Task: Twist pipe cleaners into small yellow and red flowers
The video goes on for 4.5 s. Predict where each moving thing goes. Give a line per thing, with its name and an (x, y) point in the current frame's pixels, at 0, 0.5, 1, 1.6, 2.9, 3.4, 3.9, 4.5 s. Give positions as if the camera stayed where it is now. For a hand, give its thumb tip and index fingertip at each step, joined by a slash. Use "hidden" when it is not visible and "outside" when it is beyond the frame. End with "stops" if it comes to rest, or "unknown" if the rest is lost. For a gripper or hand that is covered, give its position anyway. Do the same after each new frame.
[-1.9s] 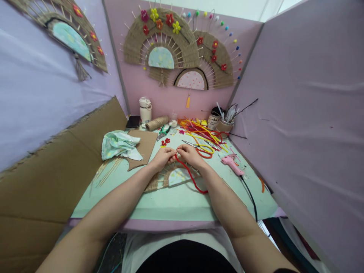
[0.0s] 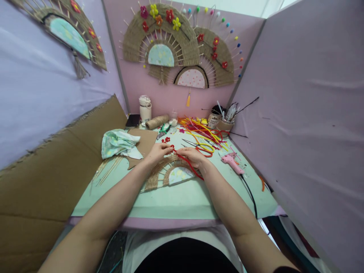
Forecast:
red pipe cleaner: (185, 159) (182, 158) (177, 154) (167, 163) (168, 162) (165, 161) (166, 161) (168, 166)
right hand: (175, 153)/(175, 154) (176, 148)/(176, 147) (176, 144)/(176, 144) (176, 143)/(177, 144) (177, 145)/(180, 147) (177, 147)/(175, 145) (178, 146)/(177, 149) (180, 149)/(183, 152)

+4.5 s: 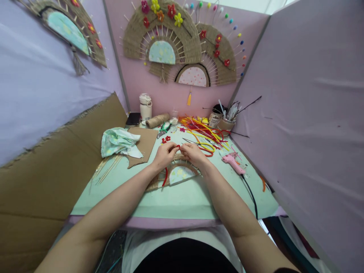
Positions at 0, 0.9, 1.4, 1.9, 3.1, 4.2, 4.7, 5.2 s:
red pipe cleaner: (168, 165) (167, 160) (170, 169) (173, 161) (185, 155) (178, 156) (172, 154) (171, 154)
left hand: (179, 149)/(179, 151) (179, 146)/(176, 149) (179, 148)/(179, 149) (179, 148)/(177, 147) (176, 145)/(173, 144) (175, 143)/(172, 144) (176, 144)/(171, 145) (177, 146)/(173, 147)
right hand: (180, 148)/(183, 151) (179, 145)/(180, 148) (180, 146)/(182, 149) (179, 146)/(180, 150) (178, 149)/(179, 152) (177, 145)/(176, 145) stops

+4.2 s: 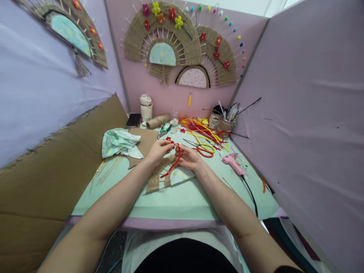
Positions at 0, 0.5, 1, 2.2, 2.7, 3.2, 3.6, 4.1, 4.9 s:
red pipe cleaner: (179, 157) (173, 154) (172, 155) (171, 155) (172, 154) (172, 154) (173, 155) (173, 156) (175, 157)
left hand: (176, 144)/(173, 145) (176, 145)/(171, 146) (178, 147)/(173, 148) (176, 150)/(175, 147) (176, 148)/(177, 147) (176, 148)/(176, 147) (177, 149)/(176, 148) (177, 148)/(176, 149) (178, 152)/(176, 152)

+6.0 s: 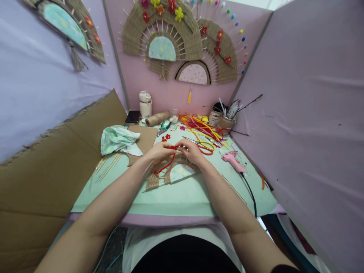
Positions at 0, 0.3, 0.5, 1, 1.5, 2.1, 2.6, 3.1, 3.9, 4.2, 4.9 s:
red pipe cleaner: (174, 155) (174, 155) (173, 155) (173, 155) (181, 151) (173, 153) (175, 153) (173, 152) (174, 152) (171, 152) (178, 154)
left hand: (178, 152)/(176, 151) (177, 153)/(176, 152) (177, 152)/(175, 153) (178, 150)/(174, 151) (179, 151)/(181, 152) (178, 147)/(175, 149) (178, 148)/(176, 150) (177, 145)/(176, 145) (178, 146)/(176, 147) (176, 143)/(174, 142) (176, 143)/(173, 143)
right hand: (178, 148)/(175, 148) (178, 149)/(174, 148) (177, 149)/(175, 150) (178, 147)/(178, 149) (181, 150)/(185, 151) (179, 146)/(178, 147) (179, 145)/(180, 147) (181, 141)/(178, 146) (178, 144)/(177, 147) (174, 147)/(175, 151) (175, 147)/(178, 148)

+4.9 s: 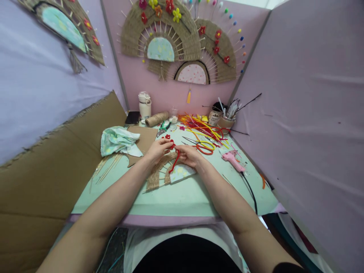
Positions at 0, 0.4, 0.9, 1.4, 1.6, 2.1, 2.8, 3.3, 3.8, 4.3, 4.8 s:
right hand: (175, 147)/(177, 149) (178, 143)/(177, 143) (179, 141)/(177, 140) (176, 143)/(174, 142) (176, 144)/(175, 144) (176, 144)/(176, 143) (177, 144)/(177, 146) (176, 145)/(177, 145) (176, 144)/(176, 144) (175, 145)/(176, 147) (177, 147)/(173, 144)

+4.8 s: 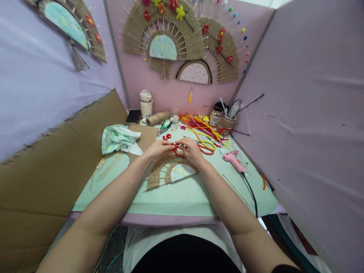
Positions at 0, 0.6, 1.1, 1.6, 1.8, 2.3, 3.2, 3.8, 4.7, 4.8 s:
red pipe cleaner: (176, 149) (176, 149) (175, 149) (175, 149) (175, 148) (175, 149) (175, 143) (178, 145) (178, 142) (177, 141)
left hand: (177, 146)/(174, 147) (179, 148)/(175, 147) (178, 149)/(175, 149) (176, 147)/(174, 147) (177, 147)/(174, 147) (178, 147)/(175, 147) (176, 144)/(175, 144) (178, 146)/(179, 145) (177, 139)/(175, 139) (178, 140)/(175, 139)
right hand: (178, 146)/(174, 144) (178, 146)/(175, 147) (177, 147)/(176, 149) (178, 146)/(175, 147) (178, 145)/(176, 147) (178, 147)/(177, 149) (181, 143)/(180, 139) (181, 144)/(181, 146) (180, 141)/(176, 143) (180, 142)/(178, 144)

